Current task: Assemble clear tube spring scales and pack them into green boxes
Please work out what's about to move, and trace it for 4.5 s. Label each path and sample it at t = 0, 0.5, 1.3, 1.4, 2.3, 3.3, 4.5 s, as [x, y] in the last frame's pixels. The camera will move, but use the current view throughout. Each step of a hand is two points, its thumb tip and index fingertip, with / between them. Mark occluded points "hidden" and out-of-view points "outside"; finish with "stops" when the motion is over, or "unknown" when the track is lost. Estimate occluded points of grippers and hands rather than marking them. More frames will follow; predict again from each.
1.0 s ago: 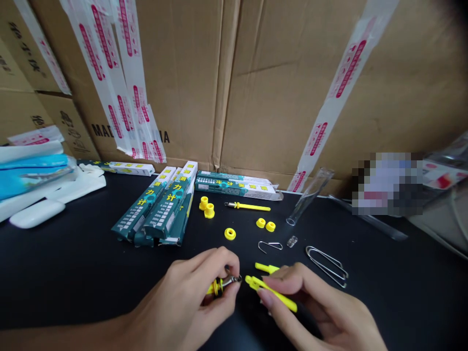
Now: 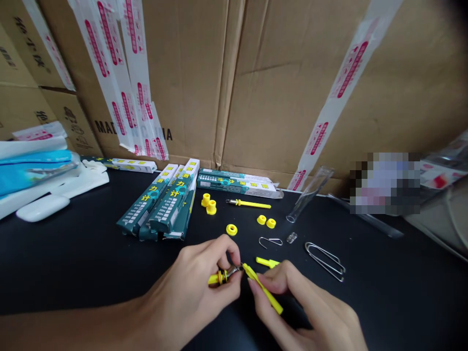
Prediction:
yellow rod with spring and hook: [216, 279] [216, 279] [215, 278] [215, 278] [213, 278] [210, 273] [237, 272]
flat yellow threaded connector: [263, 286] [259, 286] [256, 281] [255, 275] [244, 268] [247, 267] [249, 270]
left hand: [229, 272]/[234, 272] [230, 271]/[233, 271] [229, 273]/[233, 270] [230, 273]/[232, 268] [231, 272]/[219, 264] [239, 263]/[228, 261] [235, 260]/[228, 279]

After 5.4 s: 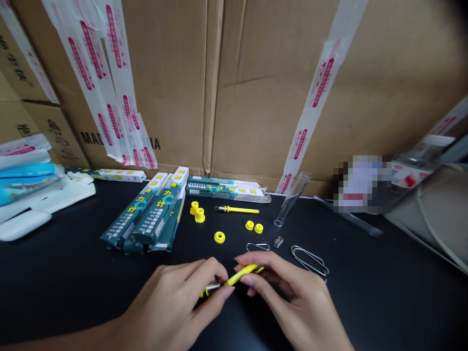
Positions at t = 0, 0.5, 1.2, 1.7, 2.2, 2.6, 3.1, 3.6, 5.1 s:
yellow rod with spring and hook: [205, 291] [178, 294] [130, 301] [134, 293] [196, 287] [197, 286] [199, 287] [206, 293] [196, 289]
flat yellow threaded connector: [241, 274] [237, 287] [234, 283] [229, 275] [231, 279] [232, 275] [231, 277] [233, 285] [231, 275]
small clear plastic ring: [280, 240] [280, 240] [280, 240] [280, 240] [282, 239] [251, 267] [247, 271] [245, 281] hidden
clear plastic tube: [354, 220] [354, 220] [354, 220] [354, 220] [354, 220] [354, 220] [354, 220] [354, 220] [353, 190]
left hand: [223, 285]/[224, 292] [227, 284]/[217, 296] [225, 286]/[214, 292] [222, 278]/[227, 285] [217, 280]/[219, 289] [219, 281]/[220, 289] [218, 283]/[219, 294] [222, 285]/[223, 298] [224, 279]/[219, 292]
right hand: [242, 272]/[235, 265] [242, 290]/[236, 284] [244, 288]/[237, 282] [291, 236]/[276, 227] [290, 234]/[281, 236] [252, 268]/[251, 260] [248, 272]/[245, 266] [237, 288]/[233, 275] [336, 196]/[335, 191]

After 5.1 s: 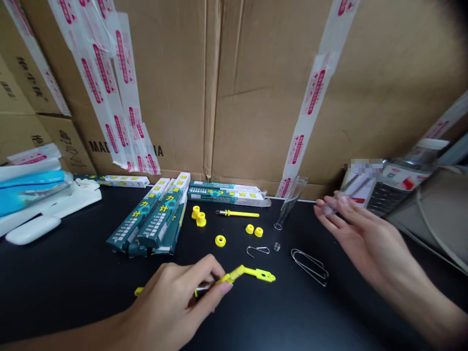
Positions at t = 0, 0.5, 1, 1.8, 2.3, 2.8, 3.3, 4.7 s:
yellow rod with spring and hook: [197, 291] [196, 285] [197, 286] [195, 287] [196, 250] [197, 272] [215, 262] [230, 266]
flat yellow threaded connector: [230, 277] [228, 272] [231, 275] [242, 267] [215, 229] [207, 216] [188, 202] [215, 198]
clear plastic tube: [347, 194] [285, 233] [279, 246] [252, 260] [225, 211] [213, 197] [190, 202] [223, 240]
left hand: [224, 281]/[219, 294] [222, 277]/[217, 291] [214, 283]/[220, 284] [225, 299]/[224, 259] [204, 244]/[208, 233] [209, 236]/[206, 228] [219, 245]/[226, 246] [241, 280]/[249, 295]
right hand: [332, 200]/[331, 195] [317, 227]/[312, 211] [305, 232]/[302, 210] [279, 251]/[277, 224] [244, 296]/[232, 273] [198, 349]/[210, 308] [219, 300]/[219, 303] [227, 290]/[219, 266]

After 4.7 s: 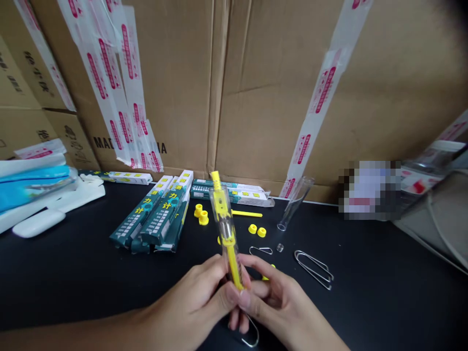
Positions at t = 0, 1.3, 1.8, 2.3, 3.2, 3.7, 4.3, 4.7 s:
yellow rod with spring and hook: [233, 265] [219, 263] [220, 258] [221, 264] [220, 264] [224, 269] [224, 276] [234, 301]
flat yellow threaded connector: [219, 196] [168, 207] [181, 209] [192, 212] [188, 202] [195, 200] [214, 201] [257, 238]
clear plastic tube: [227, 239] [200, 241] [202, 234] [207, 236] [207, 239] [211, 241] [221, 251] [247, 267]
left hand: [246, 279]/[252, 295] [236, 270]/[242, 275] [235, 262]/[219, 242] [238, 263]/[224, 248] [236, 263]/[226, 248] [239, 272]/[230, 257] [243, 295]/[242, 281] [245, 324]/[249, 312]
right hand: [231, 289]/[222, 264] [234, 277]/[232, 294] [226, 289]/[233, 288] [222, 278]/[226, 312] [226, 290]/[238, 303] [237, 300]/[260, 318] [217, 335]/[240, 280] [265, 259]/[276, 199]

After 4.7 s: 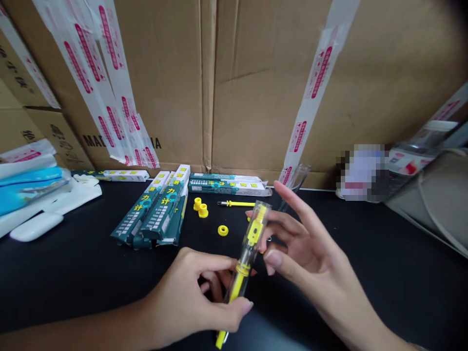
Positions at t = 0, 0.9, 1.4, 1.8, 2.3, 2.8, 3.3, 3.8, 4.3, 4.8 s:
yellow rod with spring and hook: [236, 288] [204, 279] [200, 294] [206, 289] [219, 268] [223, 264] [207, 291] [220, 293] [196, 275] [190, 287]
flat yellow threaded connector: [256, 227] [257, 251] [259, 288] [260, 281] [275, 271] [278, 267] [269, 283] [271, 289] [253, 266] [249, 278]
clear plastic tube: [247, 255] [235, 262] [228, 291] [232, 286] [244, 270] [246, 265] [234, 288] [237, 292] [219, 271] [214, 284]
left hand: [248, 307]/[250, 296] [205, 222]/[224, 245] [188, 211]/[201, 245] [192, 215]/[199, 249] [205, 212]/[213, 248] [207, 240]/[215, 256] [218, 288]/[215, 289] [237, 319]/[220, 287] [210, 275]/[211, 277] [209, 303]/[217, 274]
right hand: [263, 247]/[273, 188] [253, 256]/[262, 236] [237, 302]/[226, 277] [243, 287]/[234, 282] [253, 269]/[246, 268] [259, 269]/[251, 262] [242, 294]/[246, 263] [235, 309]/[246, 292] [247, 282]/[247, 250] [240, 290]/[243, 278]

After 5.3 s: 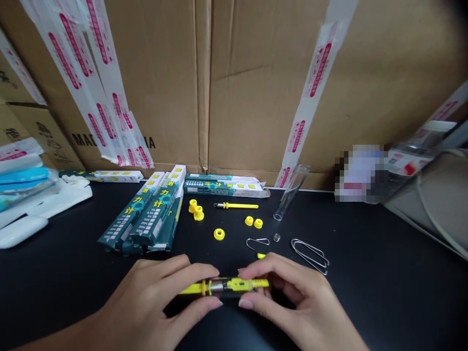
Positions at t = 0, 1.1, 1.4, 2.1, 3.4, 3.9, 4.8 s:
yellow rod with spring and hook: [190, 290] [182, 290] [184, 291] [181, 290] [179, 277] stops
flat yellow threaded connector: [246, 285] [242, 284] [243, 284] [241, 283] [238, 263] [233, 260] [233, 262]
clear plastic tube: [208, 288] [206, 287] [207, 287] [205, 286] [202, 270] stops
yellow flanged end cap: [193, 206] [193, 206] [193, 206] [236, 217] [261, 258] [259, 259] [253, 256]
yellow flanged end cap: [198, 214] [198, 214] [198, 214] [217, 218] stops
left hand: [212, 297]/[218, 280] [212, 287]/[221, 273] [214, 290]/[221, 274] [210, 286]/[220, 274] [214, 274]/[217, 256] [213, 270]/[216, 256] [210, 276]/[215, 256]
right hand: [235, 295]/[239, 283] [228, 229]/[223, 219] [190, 218]/[184, 196] [228, 219]/[221, 202] [254, 263]/[251, 247] [252, 264]/[250, 254] [257, 250]/[251, 246]

